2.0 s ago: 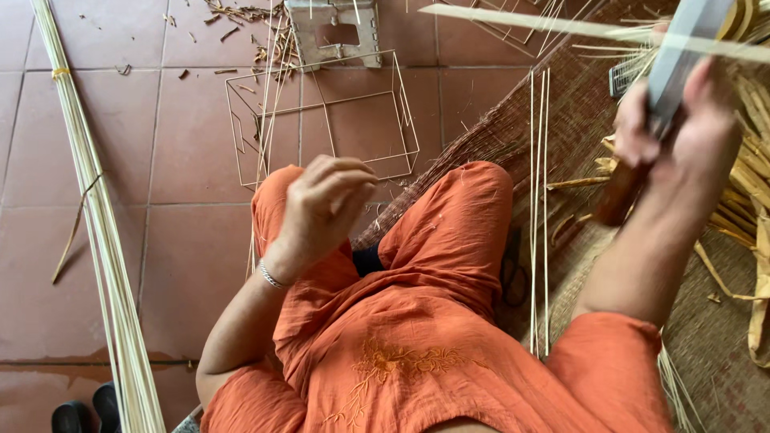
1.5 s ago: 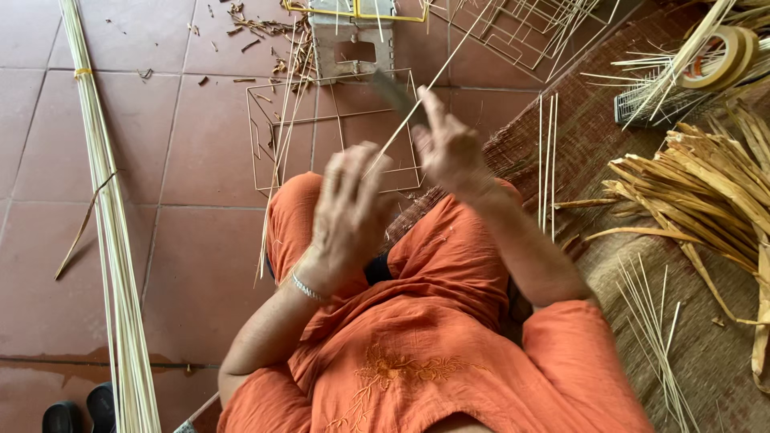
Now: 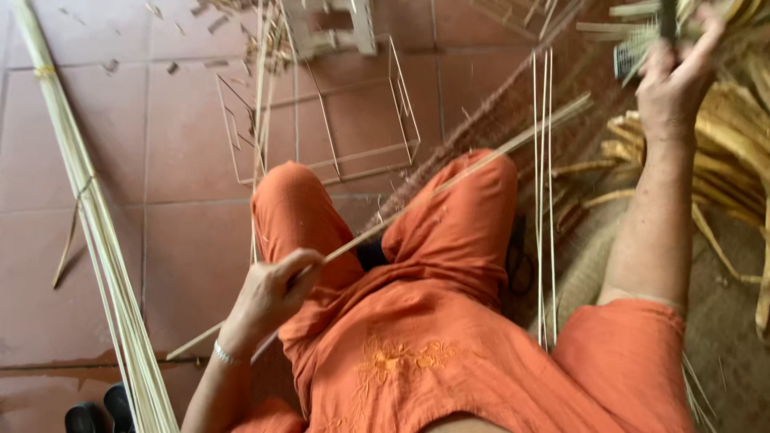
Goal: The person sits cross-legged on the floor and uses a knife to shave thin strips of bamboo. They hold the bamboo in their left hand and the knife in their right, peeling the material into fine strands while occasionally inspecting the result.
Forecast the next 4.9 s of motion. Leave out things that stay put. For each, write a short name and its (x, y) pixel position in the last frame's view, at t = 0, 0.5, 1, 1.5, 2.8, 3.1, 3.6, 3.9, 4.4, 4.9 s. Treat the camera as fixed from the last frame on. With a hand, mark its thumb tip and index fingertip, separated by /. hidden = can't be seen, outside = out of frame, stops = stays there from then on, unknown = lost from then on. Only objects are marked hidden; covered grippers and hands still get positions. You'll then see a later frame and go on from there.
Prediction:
wooden-handled knife: (668, 30) (572, 152) (406, 204) (405, 210) (451, 164) (419, 188) (459, 161) (500, 176) (465, 179) (452, 198)
long bamboo strip: (385, 224) (369, 179) (394, 169) (426, 157) (376, 192) (352, 203) (318, 228) (297, 229) (302, 222) (283, 241)
thin bamboo strand: hidden (398, 258) (375, 271) stops
left hand: (314, 270)/(316, 262) (321, 229)/(323, 223) (364, 202)/(365, 197) (361, 216)/(360, 211) (316, 236)/(315, 233) (331, 224)/(330, 215) (323, 228)/(317, 225) (305, 224)/(306, 220) (309, 217)/(311, 212) (344, 213)/(338, 211)
right hand: (665, 50)/(692, 18) (582, 119)/(564, 113) (402, 205)/(386, 180) (404, 197)/(400, 186) (455, 158)/(456, 141) (420, 179)/(421, 172) (462, 155)/(463, 145) (510, 133)/(498, 118) (473, 170)/(458, 123) (459, 184)/(422, 144)

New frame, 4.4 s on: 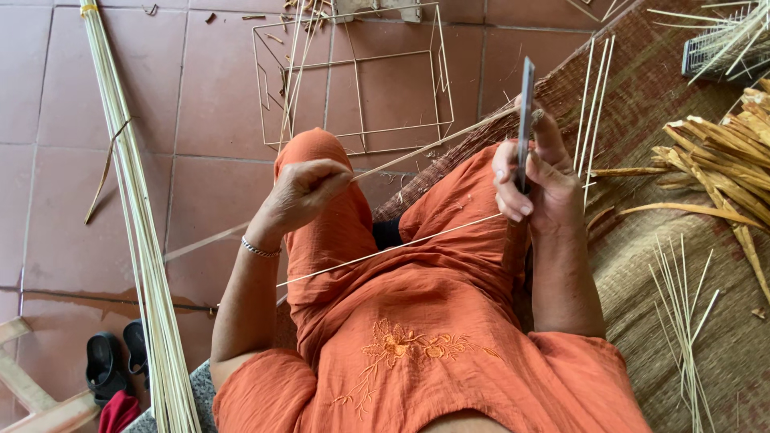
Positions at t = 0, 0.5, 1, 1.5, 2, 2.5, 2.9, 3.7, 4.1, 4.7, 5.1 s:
wooden-handled knife: (523, 162) (505, 180) (478, 211) (500, 191) (468, 208) (463, 220) (462, 222) (460, 226) (457, 226) stops
long bamboo strip: (343, 183) (320, 199) (346, 194) (313, 195) (305, 189) (314, 185) (317, 184) (316, 185) (309, 186) (304, 193) (301, 180)
left hand: (348, 179)/(351, 175) (386, 181)/(380, 178) (390, 192)/(387, 188) (380, 171)/(380, 167) (394, 176)/(395, 170) (421, 182)/(418, 172) (421, 186)/(418, 179) (422, 189)/(417, 187) (424, 192)/(420, 188) (417, 185)/(404, 183) (422, 184)/(402, 179)
right hand: (534, 153)/(527, 99) (517, 166)/(483, 117) (492, 203)/(452, 162) (511, 176)/(483, 129) (480, 194)/(446, 164) (481, 202)/(441, 171) (482, 206)/(438, 177) (482, 206)/(437, 193) (479, 208)/(434, 186) (472, 201)/(421, 199) (476, 191)/(418, 184)

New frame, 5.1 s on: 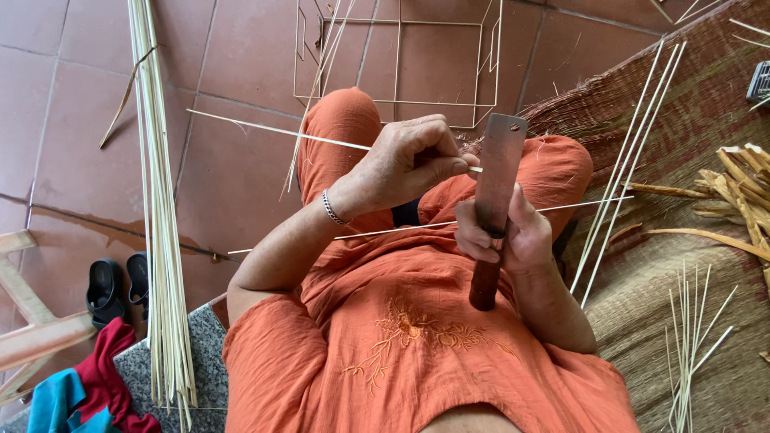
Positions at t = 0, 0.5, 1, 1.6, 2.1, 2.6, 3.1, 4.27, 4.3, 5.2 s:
wooden-handled knife: (493, 213) (490, 204) (509, 199) (509, 197) (506, 199) (514, 202) (516, 181) (506, 189) (506, 189) (497, 193)
long bamboo strip: (339, 143) (346, 163) (364, 158) (366, 163) (382, 164) (380, 162) (373, 160) (390, 163) (390, 161) (374, 162)
left hand: (469, 168)/(447, 159) (473, 164)/(449, 159) (468, 163)/(464, 155) (473, 160)/(457, 156) (489, 167)/(474, 161) (528, 171)/(544, 131) (482, 133)/(493, 124) (473, 152)/(467, 145) (473, 151)/(465, 146) (474, 157)/(464, 159)
right hand: (524, 185)/(461, 167) (523, 179)/(470, 184) (536, 177)/(485, 157) (545, 172)/(478, 153) (541, 176)/(486, 183) (544, 163)/(500, 152) (549, 150)/(501, 142) (542, 155)/(484, 149) (541, 157)/(484, 150) (529, 165)/(487, 185)

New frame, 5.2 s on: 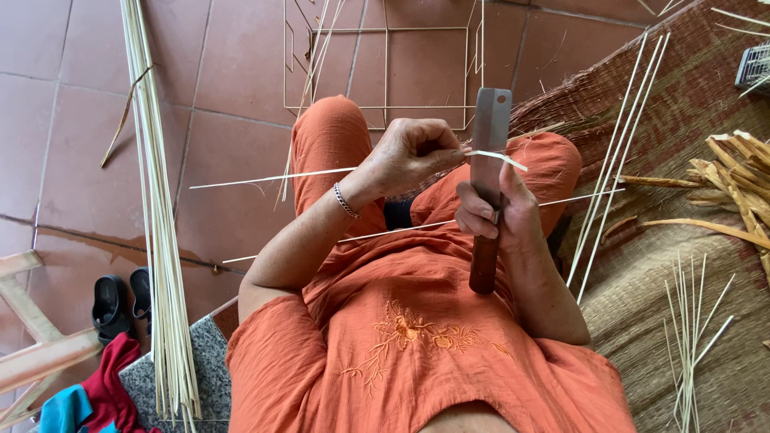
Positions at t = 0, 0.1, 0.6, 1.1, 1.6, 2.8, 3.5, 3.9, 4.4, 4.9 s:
wooden-handled knife: (486, 192) (484, 192) (491, 187) (486, 188) (503, 168) (323, 247) (316, 247) (327, 231) (343, 211) (370, 204)
long bamboo strip: (363, 167) (363, 167) (367, 165) (367, 165) (386, 133) (295, 149) (325, 121) (346, 109) (357, 101) (338, 90)
left hand: (462, 158)/(453, 160) (462, 159)/(452, 161) (454, 153)/(439, 154) (455, 155)/(440, 155) (469, 142)/(459, 129) (307, 253)/(316, 240) (308, 250)/(313, 249) (317, 242)/(317, 233) (332, 231)/(330, 215) (330, 204)/(324, 187)
right hand: (516, 163)/(476, 185) (512, 163)/(474, 184) (522, 155)/(483, 209) (515, 155)/(475, 182) (527, 148)/(481, 164) (321, 247)/(293, 227) (317, 247)/(307, 233) (326, 226)/(321, 212) (347, 209)/(340, 193) (370, 222)/(361, 138)

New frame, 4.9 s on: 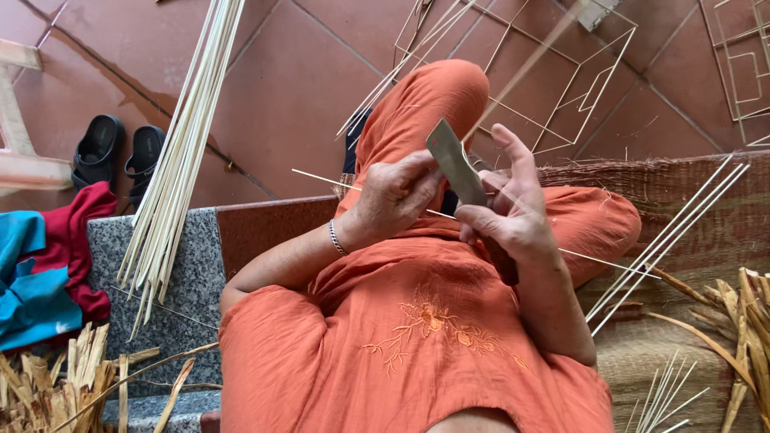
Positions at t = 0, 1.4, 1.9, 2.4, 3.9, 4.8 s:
wooden-handled knife: (472, 195) (487, 189) (556, 171) (590, 216) (574, 344) (611, 207)
long bamboo strip: (523, 72) (493, 59) (541, 86) (534, 121) (416, 192) outside
left hand: (438, 175)/(445, 155) (460, 160)/(468, 129) (493, 148)/(506, 101) (568, 168)/(589, 154) (500, 269)/(484, 244) outside
right hand: (464, 212)/(500, 128) (495, 205)/(501, 124) (582, 170)/(547, 120) (619, 223)/(578, 168) (586, 365)/(548, 308) (652, 205)/(616, 151)

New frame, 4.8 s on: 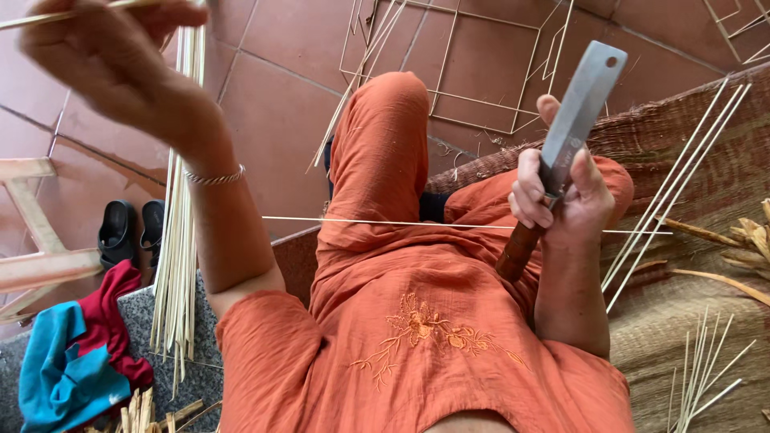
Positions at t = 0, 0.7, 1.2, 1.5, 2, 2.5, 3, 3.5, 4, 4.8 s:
wooden-handled knife: (557, 166) (557, 188) (526, 204) (543, 212) (533, 223) (528, 225) (532, 226) (531, 224) (529, 223) (522, 216)
long bamboo strip: (102, 7) (323, 107) (391, 140) (394, 137) (388, 136) stops
left hand: (125, 15)/(125, 5) (259, 89)/(269, 115) (501, 152)/(503, 128) (506, 167)/(506, 153) (502, 179)/(501, 168) (503, 179)/(498, 171) stops
right hand: (592, 153)/(545, 111) (585, 175)/(547, 129) (557, 190)/(513, 142) (572, 205)/(529, 149) (563, 217)/(514, 170) (560, 220)/(513, 170) (560, 223)/(515, 174) (559, 224)/(514, 172) (556, 225)/(517, 172) (548, 212)/(515, 169)

